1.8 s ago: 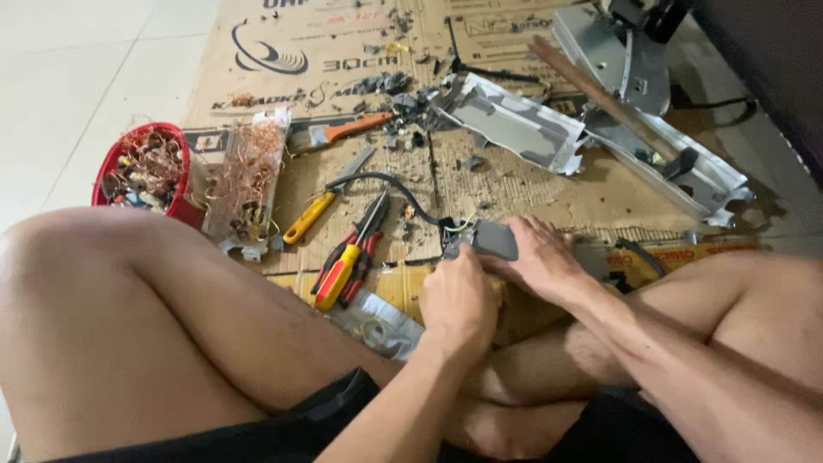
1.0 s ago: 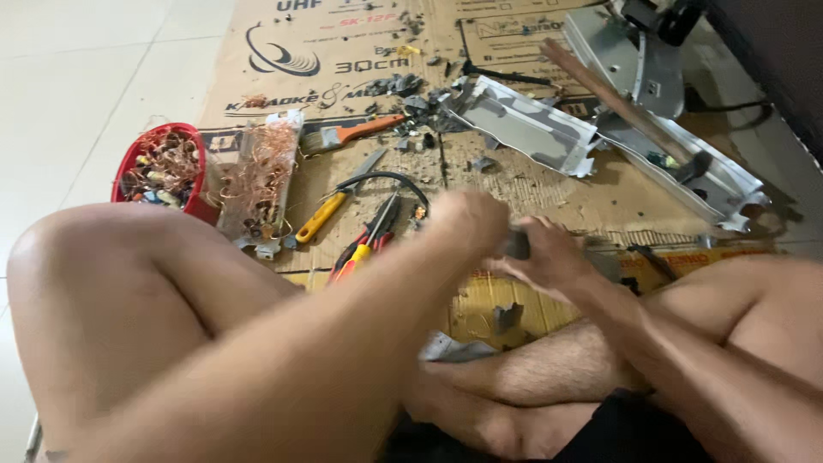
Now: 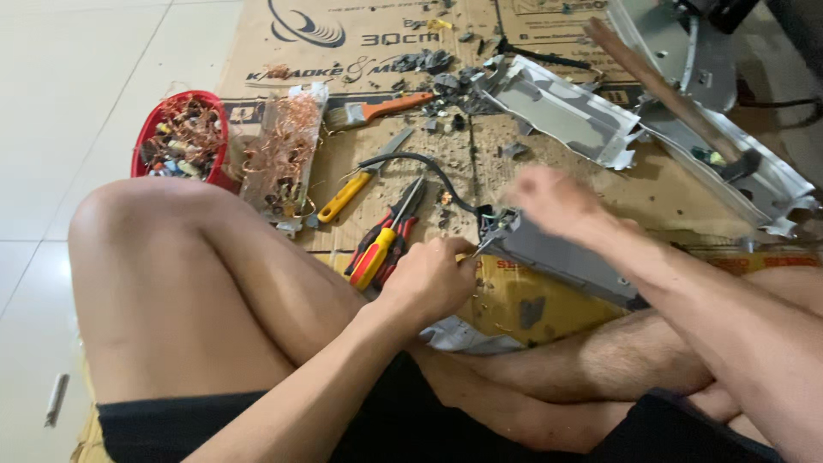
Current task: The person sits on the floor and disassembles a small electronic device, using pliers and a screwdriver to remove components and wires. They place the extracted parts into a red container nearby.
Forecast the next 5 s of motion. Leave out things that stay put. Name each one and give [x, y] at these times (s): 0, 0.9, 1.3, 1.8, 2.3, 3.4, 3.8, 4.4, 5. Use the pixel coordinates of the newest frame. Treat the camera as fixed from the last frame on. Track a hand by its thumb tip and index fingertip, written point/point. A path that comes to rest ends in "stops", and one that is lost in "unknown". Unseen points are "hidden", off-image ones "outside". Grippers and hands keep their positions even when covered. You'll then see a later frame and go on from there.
grey electronic module with black cable: [553, 255] [568, 249] [538, 232] [538, 232] [541, 230] [539, 232] [536, 241] stops
thin metal screwdriver: [478, 251] hidden hidden [484, 234] hidden [413, 200] [487, 223] [423, 190] [492, 237]
left hand: [474, 261]/[477, 251] [536, 241]/[524, 250] [484, 265]/[479, 252] [472, 251]/[483, 249] [507, 225]/[495, 235] [425, 254]/[434, 253] [501, 247]/[483, 247] [454, 244]/[439, 238] [484, 257]/[485, 259]
right hand: [500, 203]/[513, 213] [525, 243]/[543, 218] [509, 240]/[539, 211] [503, 245]/[543, 214] [507, 242]/[538, 218] [507, 246]/[542, 215] [504, 267]/[534, 225] [511, 265]/[532, 226] [503, 268]/[535, 227]

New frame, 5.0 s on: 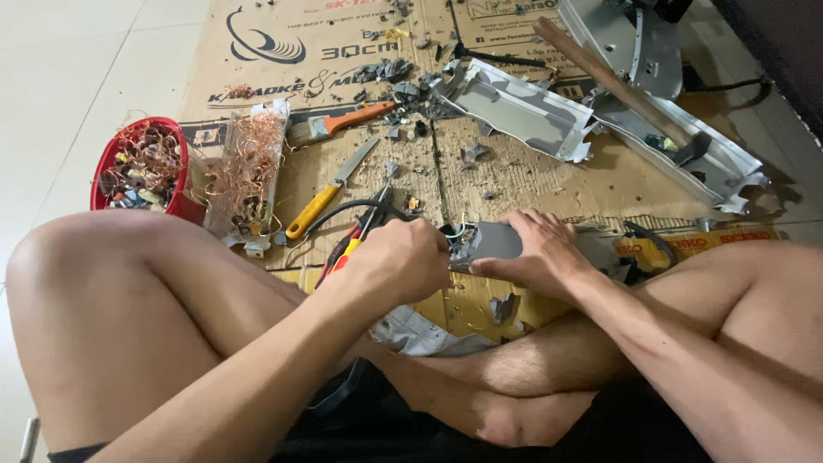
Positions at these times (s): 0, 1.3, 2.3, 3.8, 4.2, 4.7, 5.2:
grey electronic module with black cable: [499, 242] [501, 234] [485, 235] [497, 245] [545, 251] [501, 247] [507, 238]
thin metal screwdriver: [453, 239] [450, 251] [449, 250] [442, 266] [435, 255] [441, 254] [458, 228]
left hand: [444, 259]/[449, 261] [451, 287]/[447, 269] [444, 254]/[445, 254] [435, 272]/[430, 282] [432, 268]/[426, 276] [434, 267]/[434, 279] [452, 259]/[457, 258]
right hand: [468, 268]/[500, 225] [476, 252]/[506, 219] [473, 248]/[468, 233] [478, 265]/[487, 209] [476, 262]/[463, 260] [504, 231]/[505, 218] [474, 257]/[526, 221]

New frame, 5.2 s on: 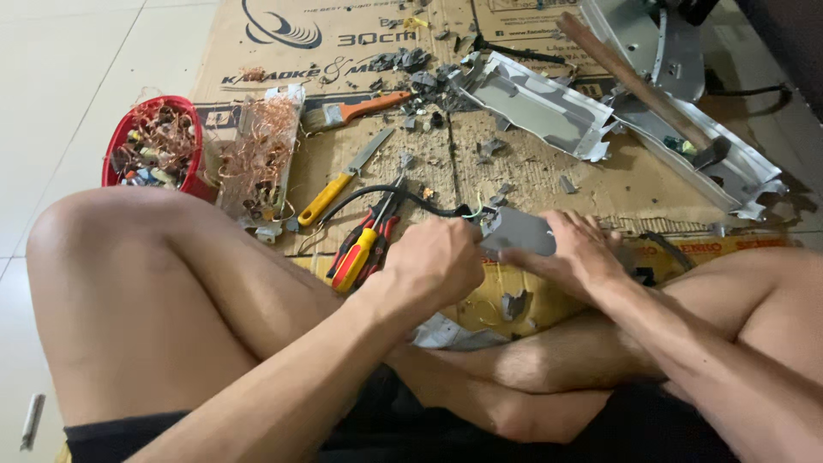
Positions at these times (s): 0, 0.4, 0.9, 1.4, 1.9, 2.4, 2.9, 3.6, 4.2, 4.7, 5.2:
thin metal screwdriver: [476, 221] hidden hidden hidden [496, 237] [484, 227] hidden hidden hidden [475, 251] [475, 215]
left hand: [469, 253]/[473, 252] [496, 223]/[481, 243] [485, 271]/[486, 270] [498, 266]/[491, 258] [501, 257]/[497, 244] [479, 246]/[488, 245] [516, 262]/[510, 267] [526, 255]/[501, 251] [526, 270]/[490, 238] [478, 271]/[487, 242] [466, 243]/[467, 247]
right hand: [492, 251]/[543, 218] [502, 253]/[538, 224] [495, 252]/[539, 222] [498, 256]/[541, 221] [511, 255]/[545, 225] [499, 260]/[541, 225] [510, 255]/[539, 232] [525, 233]/[539, 228] [510, 260]/[547, 228] [485, 226]/[495, 218] [521, 247]/[534, 220]

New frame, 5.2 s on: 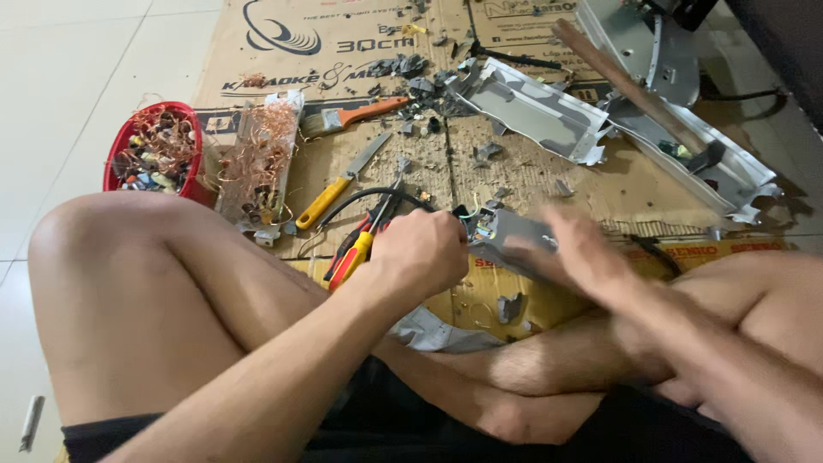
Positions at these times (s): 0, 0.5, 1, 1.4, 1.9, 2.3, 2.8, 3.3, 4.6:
grey electronic module with black cable: [525, 239] [546, 241] [520, 234] [516, 237] [569, 256] [561, 255] [554, 251] [554, 253] [520, 240]
thin metal screwdriver: [467, 220] hidden hidden hidden [438, 231] [447, 243] [448, 251] [448, 251] hidden
left hand: [458, 247]/[460, 251] [518, 244]/[506, 248] [512, 276]/[495, 262] [498, 268]/[486, 249] [447, 252]/[446, 249] [450, 257]/[449, 257] [443, 272]/[433, 279] [443, 277]/[438, 288] [475, 256]/[471, 258]
right hand: [514, 251]/[526, 224] [505, 267]/[527, 228] [530, 250]/[534, 221] [534, 247]/[528, 229] [487, 251]/[488, 246] [485, 230]/[492, 240] [471, 257]/[489, 242] [485, 253]/[490, 246] [506, 277]/[536, 226]

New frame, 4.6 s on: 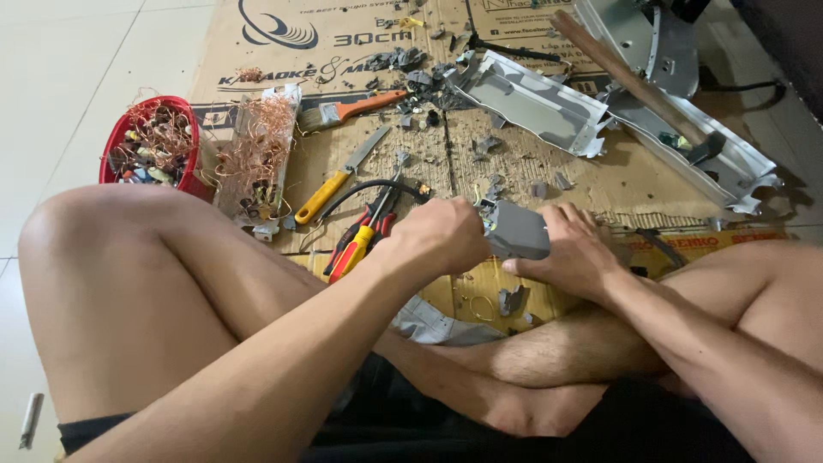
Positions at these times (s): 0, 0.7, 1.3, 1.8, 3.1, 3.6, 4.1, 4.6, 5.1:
grey electronic module with black cable: [522, 231] [518, 228] [522, 230] [527, 232] [574, 244] [576, 246] [565, 243] [568, 247] [582, 249]
left hand: [478, 247]/[473, 249] [527, 279]/[505, 273] [477, 242]/[471, 256] [502, 232]/[480, 245] [463, 269]/[475, 252] [469, 258]/[472, 254] [467, 257]/[467, 249] [475, 253]/[471, 246] [468, 255]/[471, 256]
right hand: [509, 269]/[538, 218] [519, 262]/[529, 219] [503, 261]/[534, 215] [506, 262]/[536, 217] [475, 255]/[478, 239] [489, 257]/[493, 239] [503, 247]/[492, 240] [492, 244]/[479, 239] [485, 257]/[489, 229]

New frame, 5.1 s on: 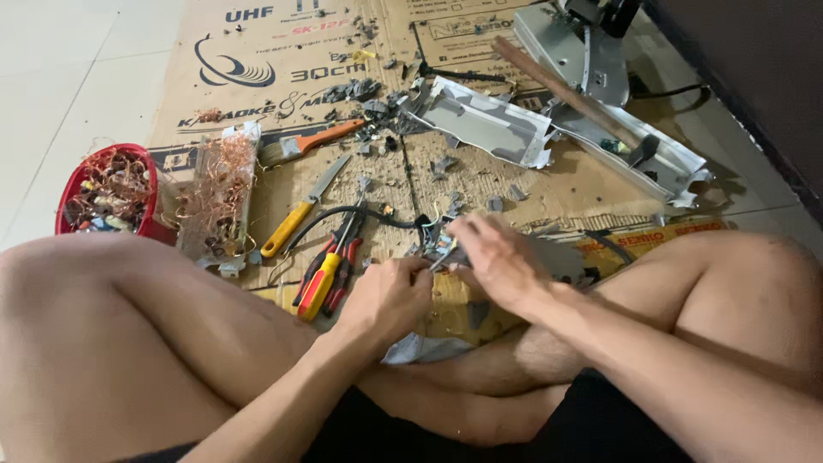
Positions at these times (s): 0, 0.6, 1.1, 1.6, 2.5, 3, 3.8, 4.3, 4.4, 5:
grey electronic module with black cable: [540, 256] [476, 242] [477, 240] [476, 240] [479, 237] [483, 240] [471, 241] [521, 257] stops
thin metal screwdriver: [438, 262] [444, 262] [442, 253] hidden hidden hidden [449, 262] [402, 255] stops
left hand: [429, 273]/[434, 273] [432, 271]/[447, 272] [436, 273]/[439, 269] [448, 270]/[440, 278] [456, 267]/[462, 279] [495, 287]/[472, 289] [455, 298]/[444, 294] [419, 289]/[413, 264] stops
right hand: [451, 272]/[452, 244] [445, 273]/[486, 219] [449, 273]/[484, 226] [450, 268]/[479, 224] [467, 246]/[489, 224] [497, 259]/[484, 217] [460, 259]/[458, 249] [450, 256]/[453, 257] [450, 255]/[458, 260] [446, 262]/[454, 261]

